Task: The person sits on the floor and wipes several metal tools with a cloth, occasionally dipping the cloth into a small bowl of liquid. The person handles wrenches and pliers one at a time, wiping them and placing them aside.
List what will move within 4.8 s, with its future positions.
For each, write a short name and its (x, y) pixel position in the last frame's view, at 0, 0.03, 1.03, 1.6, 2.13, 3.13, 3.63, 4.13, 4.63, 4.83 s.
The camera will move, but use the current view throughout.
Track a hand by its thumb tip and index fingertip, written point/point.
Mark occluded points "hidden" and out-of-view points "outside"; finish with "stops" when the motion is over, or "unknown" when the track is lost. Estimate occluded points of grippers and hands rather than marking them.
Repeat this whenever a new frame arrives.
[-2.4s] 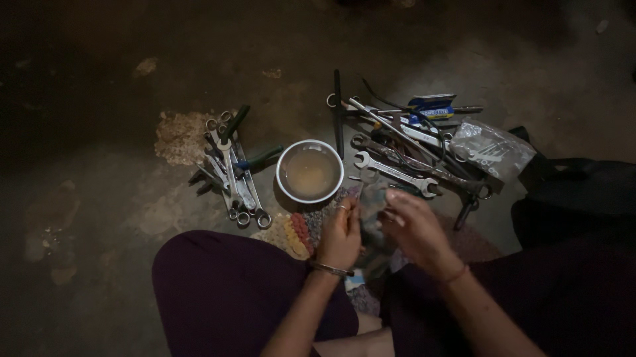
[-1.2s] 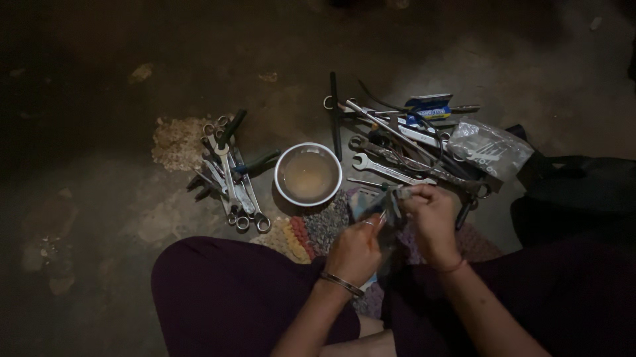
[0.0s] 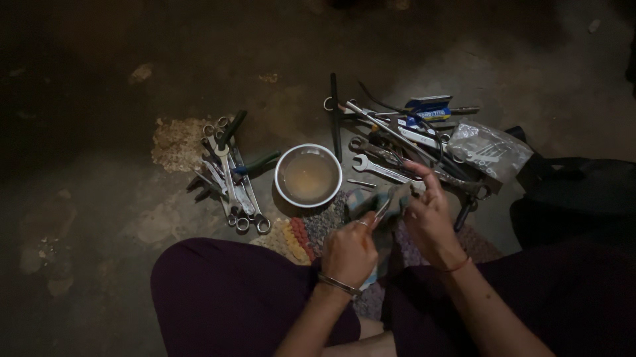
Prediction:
silver open-ended wrench: (382, 211) (381, 211) (377, 214) (371, 221) (390, 216) (387, 214) (385, 213) (385, 210) (386, 206) (393, 205)
blue-grey zigzag-patterned cloth: (387, 230) (386, 230) (385, 233) (384, 233) (396, 231) (386, 232) (394, 214) (395, 216) (383, 237) (396, 232)
left hand: (367, 231)/(371, 214) (368, 231)/(371, 214) (367, 224)/(370, 215) (364, 211)/(379, 232) (383, 225)/(387, 246) (373, 214)/(377, 247) (392, 220)/(377, 229) (401, 225)/(376, 231) (366, 209)/(377, 239) (380, 221)/(379, 232)
right hand: (402, 201)/(404, 166) (401, 201)/(403, 163) (386, 208)/(389, 186) (405, 198)/(397, 185) (403, 185)/(416, 178) (383, 215)/(392, 203) (399, 203)/(409, 193) (405, 199)/(411, 188) (402, 200)/(407, 182) (414, 189)/(418, 172)

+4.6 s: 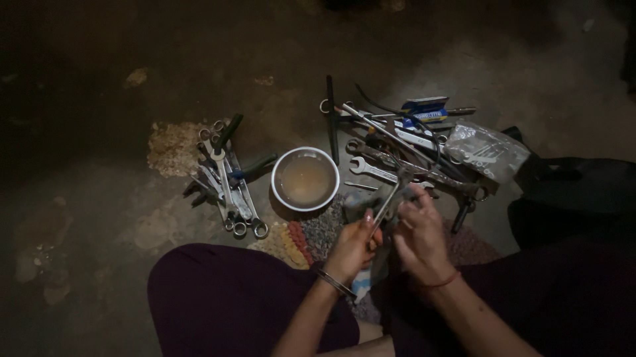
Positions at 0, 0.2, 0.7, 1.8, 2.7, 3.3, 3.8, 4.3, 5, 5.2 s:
silver open-ended wrench: (385, 207) (392, 206) (390, 213) (391, 197) (386, 210) (387, 203) (374, 202) (349, 204) (357, 207) (360, 208)
blue-grey zigzag-patterned cloth: (383, 238) (395, 234) (397, 228) (386, 224) (388, 230) (379, 242) (370, 251) (365, 258) (371, 256) (371, 255)
left hand: (365, 210)/(376, 240) (379, 223)/(378, 233) (382, 225)/(375, 234) (374, 222)/(371, 227) (371, 209)/(372, 241) (351, 200)/(357, 228) (376, 189)/(372, 195) (334, 170)/(325, 165) (344, 178)/(334, 170) (341, 182)/(324, 173)
right hand: (401, 202)/(406, 183) (413, 190)/(416, 173) (409, 193)/(421, 177) (388, 212)/(400, 190) (404, 194)/(411, 182) (393, 205)/(399, 189) (378, 223)/(378, 206) (370, 239)/(368, 227) (376, 238)/(380, 223) (386, 232)/(387, 223)

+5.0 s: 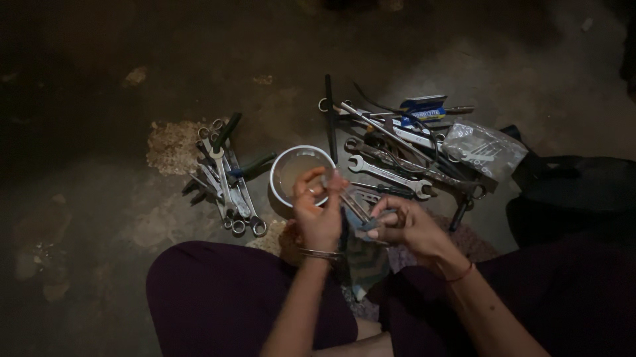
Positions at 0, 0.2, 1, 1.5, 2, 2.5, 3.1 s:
blue-grey zigzag-patterned cloth: (366, 254) (366, 252) (365, 250) (364, 249) (366, 247) (370, 241) (372, 240)
left hand: (339, 176)/(329, 169) (335, 180)/(319, 171) (355, 205)/(340, 219) (354, 205)/(338, 219) (356, 199)/(340, 213) (367, 208)/(355, 199) (367, 213)/(356, 208)
right hand: (371, 236)/(375, 221) (381, 230)/(382, 221) (376, 221)/(372, 214) (372, 216)/(367, 205) (371, 207)/(367, 198) (407, 175)/(377, 187) (394, 203)/(386, 189)

